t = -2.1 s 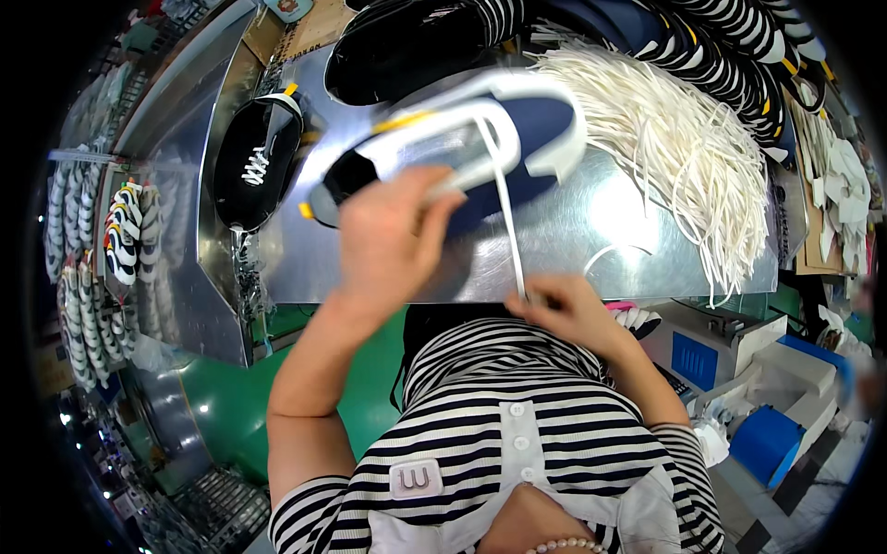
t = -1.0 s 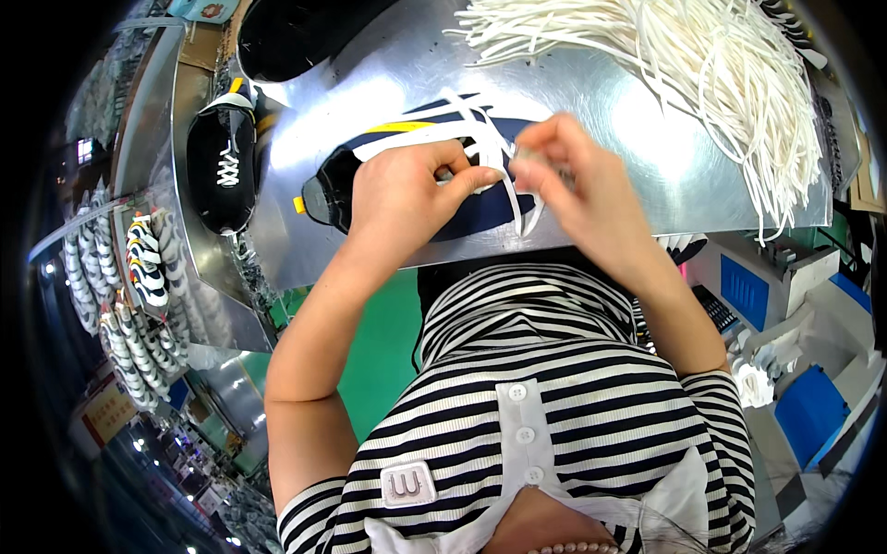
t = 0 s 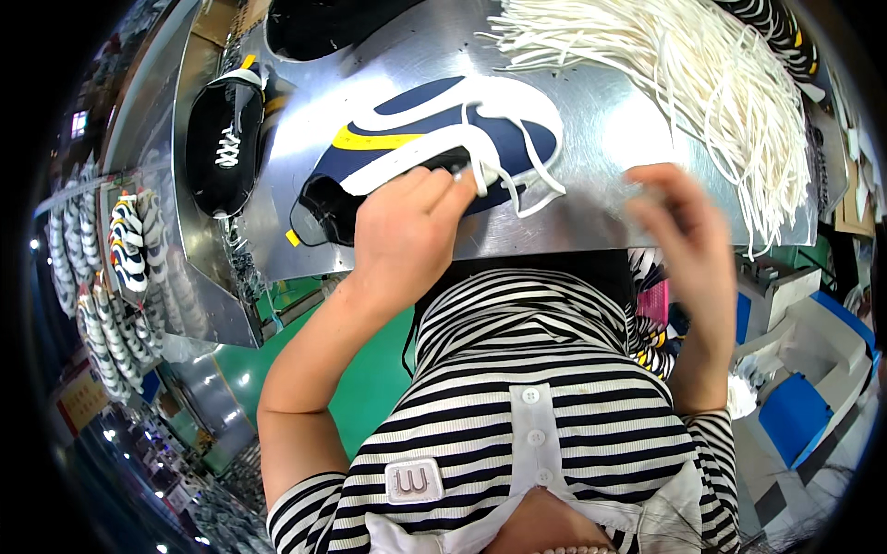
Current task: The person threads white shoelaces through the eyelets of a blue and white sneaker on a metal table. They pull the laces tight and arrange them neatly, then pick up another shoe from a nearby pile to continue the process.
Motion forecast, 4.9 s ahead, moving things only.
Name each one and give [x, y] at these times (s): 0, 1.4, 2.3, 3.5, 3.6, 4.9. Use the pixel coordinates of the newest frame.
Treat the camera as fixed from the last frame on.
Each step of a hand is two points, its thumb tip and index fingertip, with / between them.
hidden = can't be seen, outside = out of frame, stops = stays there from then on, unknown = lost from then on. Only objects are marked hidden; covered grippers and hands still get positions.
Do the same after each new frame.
navy and white sneaker upper: [432, 155] [473, 155] [503, 146] [505, 145] [504, 146] [519, 139]
white shoelace: [510, 169] [443, 151] [553, 171] [482, 134] [466, 134] [586, 191]
lacing hook with wrapped handle: [646, 197] [612, 133] [642, 127] [612, 112] [611, 111] [622, 213]
left hand: [460, 207]/[476, 181] [369, 151]/[368, 146] [502, 162]/[502, 159] [347, 118]/[376, 107] [300, 117]/[329, 102] [570, 199]/[576, 188]
right hand: [625, 204]/[630, 185] [560, 140]/[582, 115] [584, 127]/[621, 120] [585, 101]/[587, 100] [586, 101]/[589, 101] [614, 217]/[622, 208]

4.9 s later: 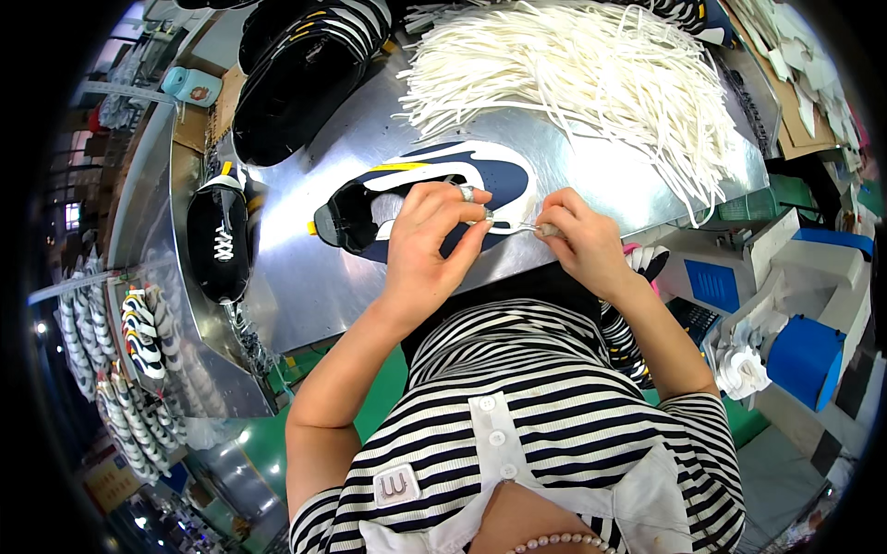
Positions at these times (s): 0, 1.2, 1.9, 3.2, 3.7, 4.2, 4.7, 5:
navy and white sneaker upper: [427, 198] [417, 210] [435, 197] [409, 213] [416, 215] [416, 220] [423, 224] [414, 220]
white shoelace: [492, 222] [356, 165] [407, 205] [454, 238] [466, 246] [467, 243] [380, 218] [452, 212]
lacing hook with wrapped handle: [546, 230] [494, 148] [508, 132] [472, 195] [461, 201] [451, 168] [465, 148] [478, 175]
left hand: [482, 232]/[481, 222] [259, 146]/[275, 136] [255, 222]/[267, 206] [438, 203]/[431, 195] [446, 218]/[446, 224] [452, 215]/[441, 196] [262, 314]/[250, 295] [440, 251]/[429, 242]
right hand: [540, 236]/[543, 225] [477, 152]/[482, 149] [498, 133]/[494, 134] [461, 203]/[470, 185] [463, 207]/[469, 202] [452, 175]/[452, 161] [457, 154]/[463, 142] [479, 181]/[475, 162]

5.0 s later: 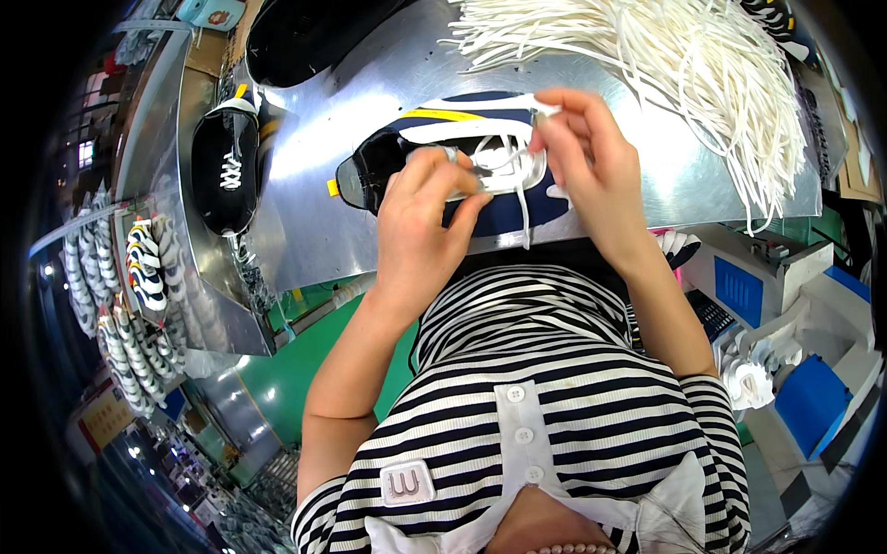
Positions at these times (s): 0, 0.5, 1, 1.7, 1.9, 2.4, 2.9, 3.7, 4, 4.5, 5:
navy and white sneaker upper: [455, 161] [467, 156] [450, 158] [465, 160] [466, 160] [466, 175] [462, 184] [479, 200] [472, 201] [454, 192] [464, 192]
white shoelace: [502, 159] [508, 169] [486, 175] [492, 190] [493, 189] [510, 199] [503, 222] [511, 200] [511, 208] [500, 209] [507, 217]
lacing hook with wrapped handle: [541, 122] [534, 202] [509, 193] [519, 211] [519, 211] [544, 224] [542, 216] [552, 108] [536, 96] [501, 147] [534, 187]
left hand: [480, 201]/[468, 189] [490, 201]/[469, 181] [484, 210]/[470, 190] [477, 207]/[451, 182] [478, 205]/[453, 181] [490, 229]/[480, 220] [487, 259]/[484, 251] [495, 252]/[483, 221] [494, 249]/[474, 188] [488, 193]/[445, 148] [479, 196]/[447, 158]
right hand: [542, 129]/[538, 106] [525, 204]/[536, 189] [498, 198]/[515, 186] [517, 220]/[516, 201] [520, 223]/[517, 200] [549, 230]/[546, 209] [522, 227]/[522, 214] [524, 113]/[518, 118] [497, 118]/[497, 117] [468, 164]/[473, 163] [514, 187]/[521, 177]

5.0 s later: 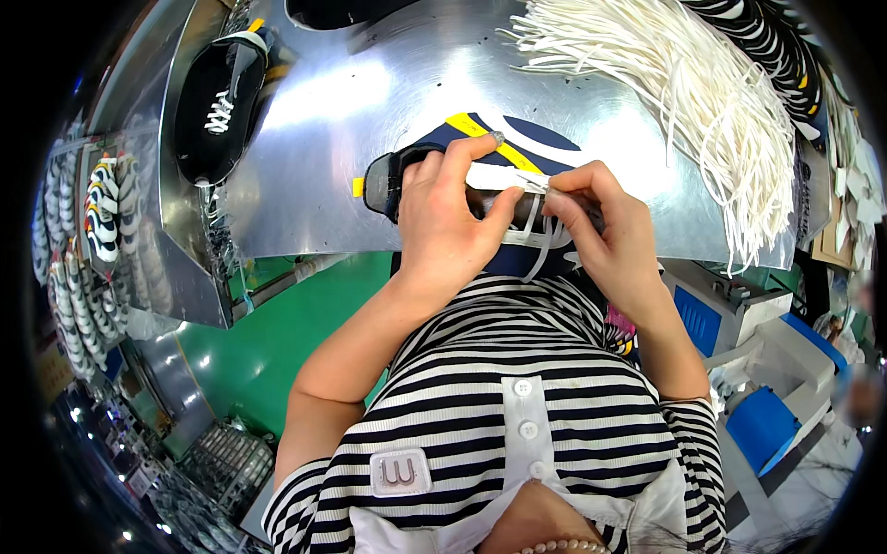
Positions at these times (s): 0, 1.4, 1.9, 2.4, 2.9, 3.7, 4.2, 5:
navy and white sneaker upper: [492, 187] [518, 152] [514, 137] [514, 140] [520, 136] [504, 158] [495, 165] [483, 164]
white shoelace: [535, 222] [552, 173] [575, 189] [562, 144] [557, 140] [540, 192] [542, 206] [526, 183]
lacing hook with wrapped handle: [571, 199] [575, 220] [587, 241] [600, 147] [584, 211] [677, 217] [579, 164] [555, 134]
left hand: [505, 194]/[484, 148] [530, 208]/[523, 183] [534, 176]/[531, 150] [535, 186]/[520, 158] [542, 183]/[522, 168] [519, 217]/[512, 207] [515, 221]/[513, 210] [520, 165]/[480, 123]
right hand: [553, 195]/[559, 187] [553, 218]/[568, 214] [564, 241]/[556, 240] [571, 141]/[582, 124] [580, 208]/[583, 206] [622, 218]/[634, 196] [555, 164]/[555, 141] [526, 136]/[526, 133]

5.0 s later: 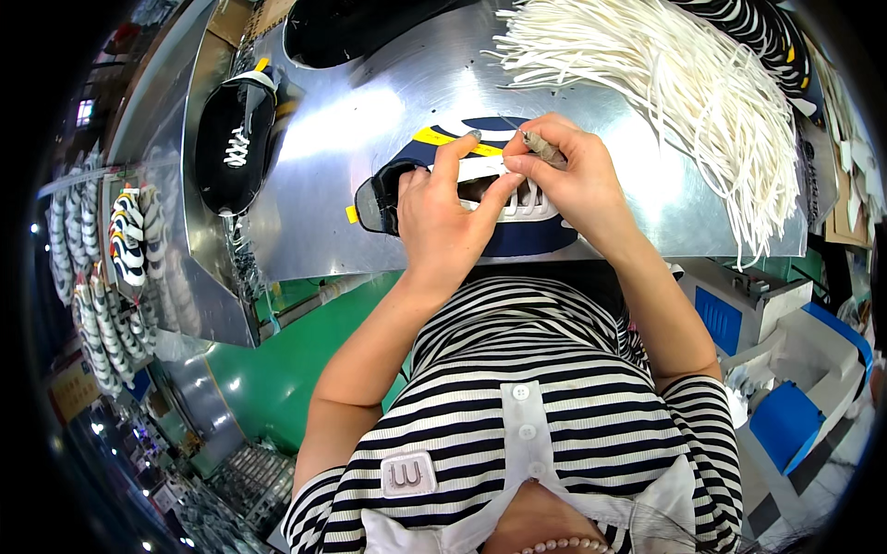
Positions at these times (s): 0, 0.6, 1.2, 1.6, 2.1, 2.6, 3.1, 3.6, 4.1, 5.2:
navy and white sneaker upper: [478, 184] [483, 185] [491, 185] [495, 179] [502, 177] [482, 154] [469, 182] [472, 186] [472, 178] [474, 198]
white shoelace: [520, 198] [522, 199] [527, 199] [508, 188] [521, 187] [494, 147] [480, 179] [481, 186] [502, 172] [501, 197]
lacing hook with wrapped handle: [542, 148] [547, 182] [570, 179] [543, 193] [546, 254] [539, 202] [511, 200] [522, 191] [533, 223] [543, 152]
left hand: [513, 181]/[472, 145] [502, 182]/[473, 148] [495, 186]/[471, 148] [504, 195]/[489, 148] [496, 153]/[489, 133] [468, 173]/[440, 130] [455, 189]/[438, 137] [478, 232]/[455, 206] [494, 215]/[472, 196] [486, 255]/[447, 259]
right hand: [513, 154]/[515, 151] [541, 188]/[549, 183] [545, 183]/[549, 162] [535, 192]/[520, 172] [526, 263]/[511, 241] [503, 202]/[507, 198] [479, 204]/[487, 205] [486, 190]/[495, 194] [524, 225]/[533, 222] [542, 160]/[539, 161]

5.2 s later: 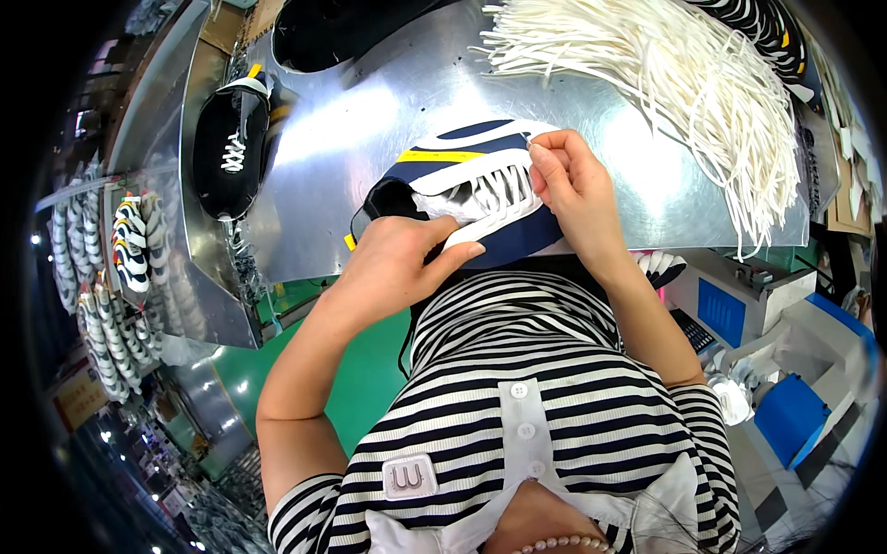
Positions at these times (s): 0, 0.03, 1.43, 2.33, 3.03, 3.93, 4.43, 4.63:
navy and white sneaker upper: [464, 194] [464, 195] [463, 201] [223, 119] stops
white shoelace: [492, 193] [492, 193] [502, 199] [223, 126] stops
lacing hook with wrapped handle: [534, 145] [535, 147] [550, 129] [556, 159] [651, 107] [544, 60] [556, 6] outside
navy and white sneaker upper: [344, 30] [344, 30] [344, 30] [344, 30] [359, 74] [355, 125] [335, 105] [390, 139]
white shoelace: hidden hidden hidden hidden hidden [575, 61] [598, 66] [614, 58]
left hand: [478, 252]/[440, 256] [475, 253]/[439, 252] [413, 263]/[368, 231] [281, 80]/[257, 74] [355, 33]/outside [433, 71]/[377, 55] [346, 123]/[340, 89] [296, 221]/[312, 153]
right hand: [533, 153]/[530, 154] [533, 154]/[531, 155] [531, 132]/[536, 118] [542, 162]/[543, 153] [631, 97]/[630, 82] [547, 70]/[544, 58] [521, 17]/[535, 12] outside

